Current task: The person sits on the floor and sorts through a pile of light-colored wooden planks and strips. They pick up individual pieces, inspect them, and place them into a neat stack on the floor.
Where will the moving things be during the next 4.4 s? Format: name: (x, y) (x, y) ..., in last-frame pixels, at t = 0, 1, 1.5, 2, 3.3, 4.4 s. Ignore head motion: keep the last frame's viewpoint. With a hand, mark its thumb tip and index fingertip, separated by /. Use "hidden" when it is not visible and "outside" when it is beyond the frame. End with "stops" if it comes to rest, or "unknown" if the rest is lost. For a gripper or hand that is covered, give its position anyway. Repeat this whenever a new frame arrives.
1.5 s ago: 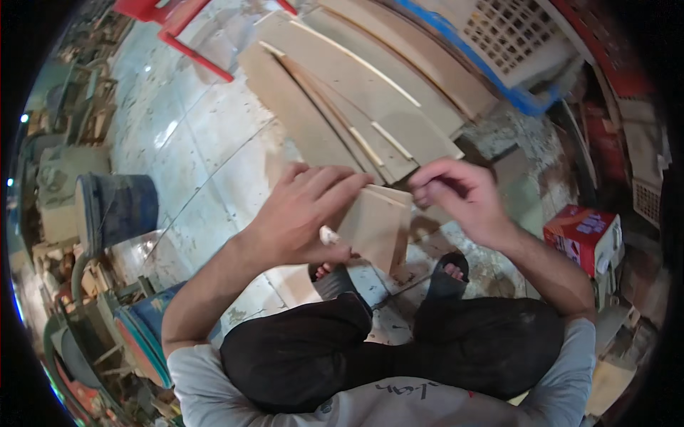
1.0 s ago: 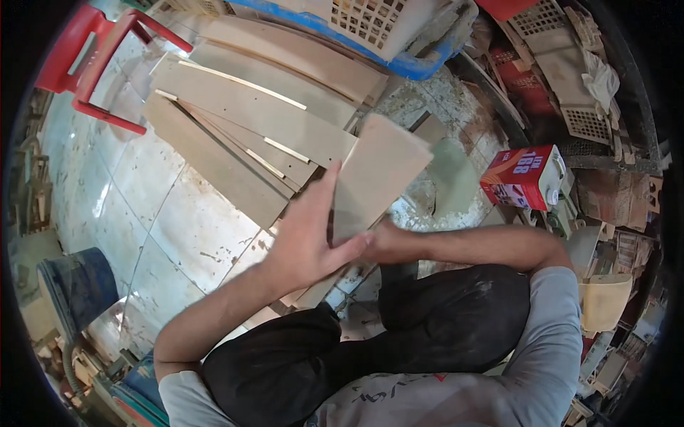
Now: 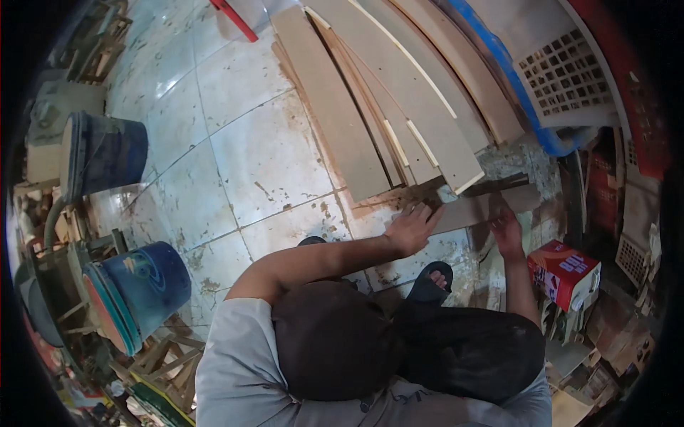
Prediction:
bunch of thin wooden planks: (333, 105) (333, 105) (333, 105) (324, 94) (415, 223) (473, 211)
left hand: (427, 238)/(442, 204) (357, 171)/(395, 154) (354, 158)/(378, 144) (342, 158)/(376, 143) (446, 260)/(420, 193) (406, 256)/(432, 244)
right hand: (508, 211)/(500, 206) (415, 249)/(409, 242) (414, 265)/(414, 254) (410, 258)/(411, 247) (362, 269)/(369, 246) (513, 217)/(508, 223)

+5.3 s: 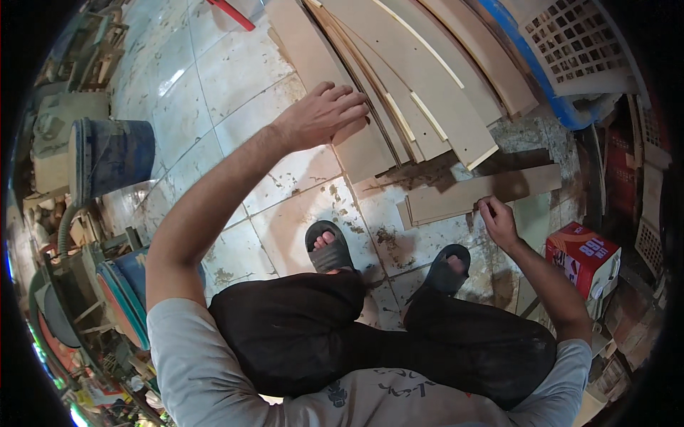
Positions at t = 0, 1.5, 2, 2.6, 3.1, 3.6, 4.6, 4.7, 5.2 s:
bunch of thin wooden planks: (324, 80) (474, 234) (504, 201) (497, 192) (498, 193) (491, 194) (488, 189) (482, 194) (482, 194)
left hand: (334, 130)/(365, 109) (433, 255)/(440, 187) (443, 256)/(455, 184) (447, 225)/(460, 178) (427, 230)/(422, 184) (397, 192)/(404, 204) (416, 228)/(433, 195) (416, 225)/(438, 195) (369, 218)/(362, 190)
right hand: (482, 204)/(481, 205) (397, 283)/(394, 222) (498, 202)/(493, 190) (540, 196)/(538, 199) (576, 179)/(581, 178) (562, 154)/(551, 160) (462, 230)/(436, 179) (457, 223)/(432, 184) (453, 224)/(433, 186)

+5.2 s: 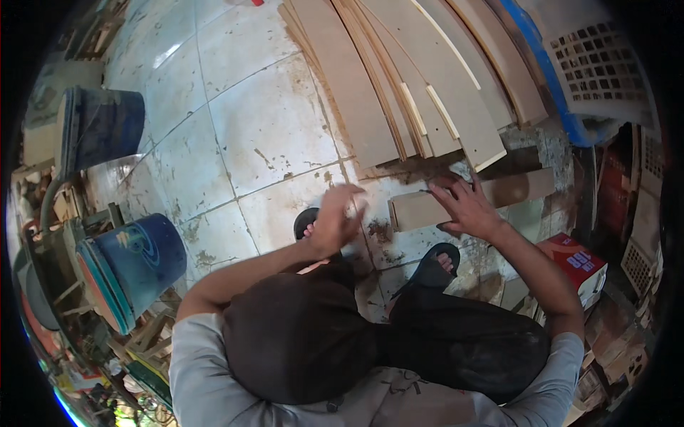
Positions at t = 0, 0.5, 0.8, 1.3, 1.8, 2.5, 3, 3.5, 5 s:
bunch of thin wooden planks: (347, 75) (347, 75) (347, 75) (342, 66) (347, 67) (346, 67) (338, 62) (377, 126) (491, 203)
left hand: (365, 209)/(360, 180) (360, 169)/(353, 141) (349, 159)/(388, 145) (350, 162)/(391, 140) (367, 169)/(378, 137) (362, 169)/(387, 143) (349, 137)/(378, 129) (395, 175)/(435, 154) (407, 236)/(423, 195)
right hand: (447, 223)/(433, 183) (433, 229)/(422, 193) (437, 222)/(430, 189) (435, 217)/(431, 185) (435, 213)/(431, 186) (436, 214)/(432, 190) (436, 213)/(431, 191) (418, 220)/(422, 178) (529, 194)/(523, 188)

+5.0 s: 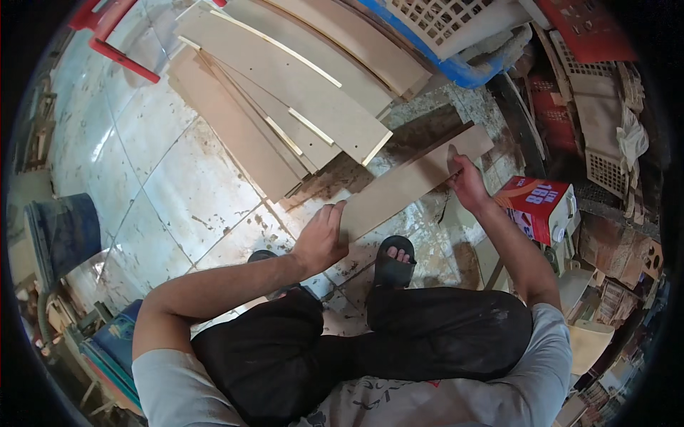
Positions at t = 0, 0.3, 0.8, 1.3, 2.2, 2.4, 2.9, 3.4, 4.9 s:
bunch of thin wooden planks: (230, 126) (230, 126) (230, 126) (235, 125) (237, 125) (237, 123) (246, 129) (247, 131) (253, 165)
left hand: (344, 247)/(343, 204) (340, 242)/(338, 207) (262, 197)/(278, 179) (266, 193)/(237, 167) (275, 183)/(276, 183) (275, 183)/(275, 184) (278, 177)/(278, 178) (280, 176)/(276, 181) (309, 265)/(300, 242)
right hand: (457, 156)/(450, 153) (462, 161)/(469, 159) (419, 205)/(419, 192) (350, 217)/(343, 207) (304, 180)/(302, 192) (305, 178)/(301, 191) (306, 183)/(329, 187) (323, 185)/(343, 189) (308, 234)/(308, 192)

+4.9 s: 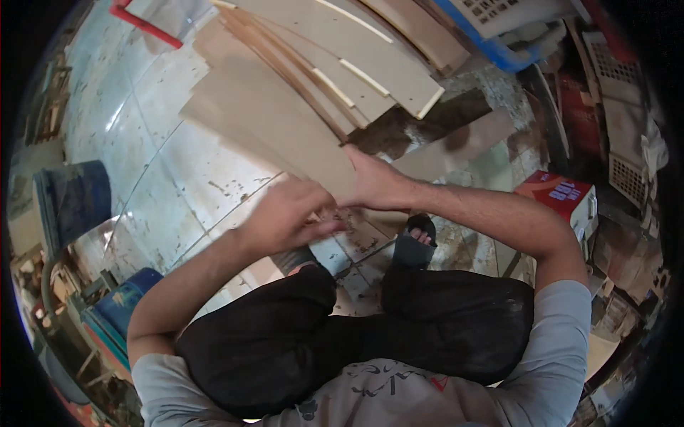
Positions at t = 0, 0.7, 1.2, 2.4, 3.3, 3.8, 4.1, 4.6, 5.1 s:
bunch of thin wooden planks: (280, 130) (370, 181) (428, 170) stops
bunch of thin wooden planks: hidden (269, 90) (269, 90) (269, 90) (256, 92) (250, 93) (233, 60) (415, 41) (326, 126)
left hand: (334, 233)/(328, 208) (336, 213)/(346, 159) (384, 213)/(384, 174) (309, 165)/(294, 131) (302, 168)/(257, 126) (273, 130)/(267, 125) (287, 118)/(268, 108) (403, 184)/(379, 130) (276, 189)/(287, 95)
right hand: (335, 202)/(337, 160) (455, 173)/(441, 141) (496, 142)/(483, 114) (429, 173)/(420, 137) (416, 172)/(407, 139) (389, 187)/(380, 173) (409, 110)/(393, 87) (391, 26)/(403, 3) (409, 199)/(400, 125)

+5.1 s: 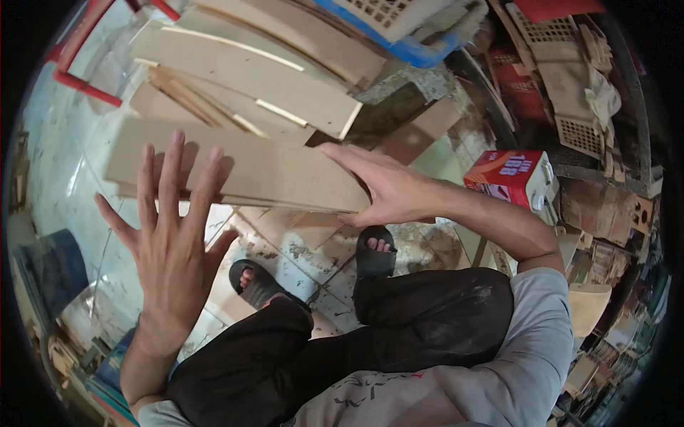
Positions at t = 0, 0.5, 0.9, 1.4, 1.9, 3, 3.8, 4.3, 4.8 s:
bunch of thin wooden planks: (251, 169) (342, 197) (361, 185) (379, 171) (379, 169) (367, 180) stops
bunch of thin wooden planks: (166, 107) (166, 107) (166, 107) (166, 107) (166, 107) (177, 160) (171, 162) (167, 161) (171, 151)
left hand: (219, 239)/(201, 155) (292, 261)/(278, 214) (320, 246)/(303, 211) (285, 207)/(305, 225) (283, 201)/(322, 207) (264, 195)/(211, 170) (262, 199)/(209, 174) (262, 196)/(207, 172) (245, 190)/(215, 176)
right hand: (344, 219)/(320, 150) (400, 172)/(376, 150) (420, 152)/(392, 132) (458, 85)/(452, 95) (450, 82)/(440, 91) (410, 97)/(410, 89) (402, 103)/(403, 97) stops

